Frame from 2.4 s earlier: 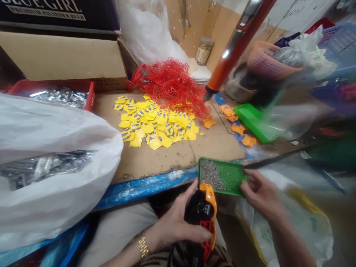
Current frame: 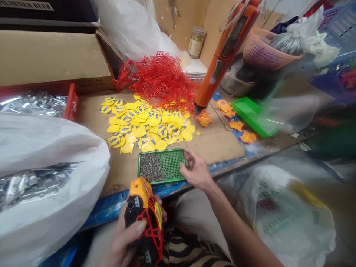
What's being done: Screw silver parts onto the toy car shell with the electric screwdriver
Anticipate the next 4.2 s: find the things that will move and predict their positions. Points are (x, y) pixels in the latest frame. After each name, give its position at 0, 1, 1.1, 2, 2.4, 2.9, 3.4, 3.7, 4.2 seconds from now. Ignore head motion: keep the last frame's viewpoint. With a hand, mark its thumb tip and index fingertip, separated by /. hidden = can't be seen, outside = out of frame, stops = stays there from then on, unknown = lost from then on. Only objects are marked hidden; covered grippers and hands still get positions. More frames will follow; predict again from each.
orange and red toy car: (145, 221) (107, 256) (109, 253) (131, 227) (141, 225) (141, 223) stops
green perforated tray of screws: (162, 166) (156, 137) (156, 137) (159, 147) (163, 163) stops
left hand: (146, 218)/(149, 192) outside/(134, 199) outside/(136, 197) (127, 239)/(148, 188) (146, 217)/(146, 189) (146, 213)/(150, 187) (143, 214)/(149, 186) (143, 214)/(149, 186) (146, 211)/(150, 189)
right hand: (181, 165)/(179, 150) (175, 124)/(178, 109) (175, 124)/(177, 109) (181, 141)/(180, 125) (179, 159)/(176, 148) (178, 170)/(175, 174) (176, 168)/(175, 173) (176, 169)/(175, 173) (179, 172)/(178, 176)

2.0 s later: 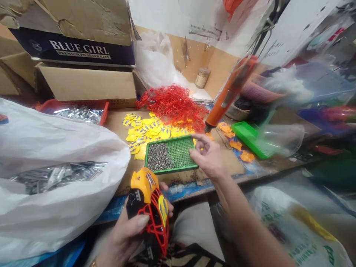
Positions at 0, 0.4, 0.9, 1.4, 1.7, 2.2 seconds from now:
orange and red toy car: (149, 211) (151, 221) (151, 218) stops
green perforated tray of screws: (171, 154) (170, 172) stops
left hand: (149, 215)/(161, 185) (157, 211)/(155, 192) (157, 208)/(159, 190) (155, 208)/(159, 189) (155, 208)/(159, 189) (158, 206)/(159, 192)
right hand: (190, 150)/(189, 138) (185, 169)/(182, 159) (184, 179)/(181, 182) (181, 177)/(181, 181) (182, 177)/(180, 181) (184, 180)/(184, 183)

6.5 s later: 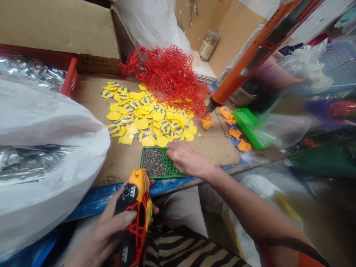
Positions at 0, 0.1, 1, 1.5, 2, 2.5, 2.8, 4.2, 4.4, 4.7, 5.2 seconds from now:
orange and red toy car: (133, 217) (134, 217) (134, 217) (134, 218) (135, 217) (134, 217) (134, 217) (107, 222) stops
left hand: (136, 212)/(136, 179) (135, 211)/(137, 180) (136, 211)/(139, 180) (136, 210)/(133, 179) (136, 210)/(134, 180) (136, 211)/(138, 182) (135, 210)/(135, 181) (98, 223)/(114, 195) (99, 222)/(112, 196) (103, 218)/(115, 188) (101, 218)/(115, 188)
right hand: (172, 158)/(171, 160) (171, 156)/(172, 159) (169, 154)/(167, 157) (169, 154)/(169, 158) (172, 156)/(168, 159) (170, 154)/(167, 159) (171, 154)/(168, 159) (165, 181)/(171, 148) (163, 180)/(168, 147) (163, 181)/(166, 149) (161, 180)/(169, 146)

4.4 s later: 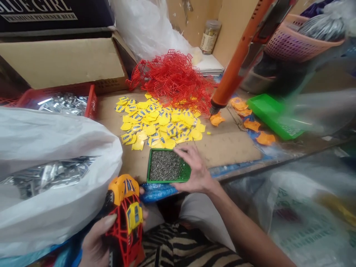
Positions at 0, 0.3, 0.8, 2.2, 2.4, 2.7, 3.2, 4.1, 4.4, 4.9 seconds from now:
green perforated tray of screws: (170, 166) (169, 169) (165, 167) (163, 172) (162, 172) (160, 176) (164, 170) (169, 169) (169, 169) (166, 176)
left hand: (119, 217)/(128, 196) (121, 214)/(132, 188) (120, 214)/(132, 189) (113, 217)/(125, 203) (114, 216)/(126, 203) (112, 220)/(124, 200) (114, 219)/(124, 206) (112, 218)/(129, 200) (110, 221)/(127, 205) (116, 222)/(125, 211)
right hand: (172, 181)/(172, 149) (172, 182)/(170, 151) (170, 180)/(172, 148) (166, 188)/(170, 149) (166, 188)/(169, 149) (165, 190)/(166, 152) (166, 187)/(169, 151) (171, 188)/(172, 152) (170, 190)/(171, 152) (169, 196)/(170, 156)

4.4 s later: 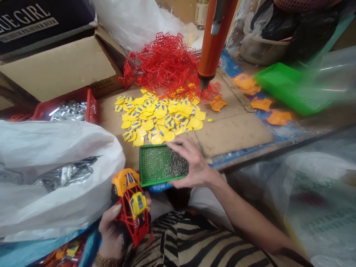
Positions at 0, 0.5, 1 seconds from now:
green perforated tray of screws: (165, 163) (161, 170) (163, 168)

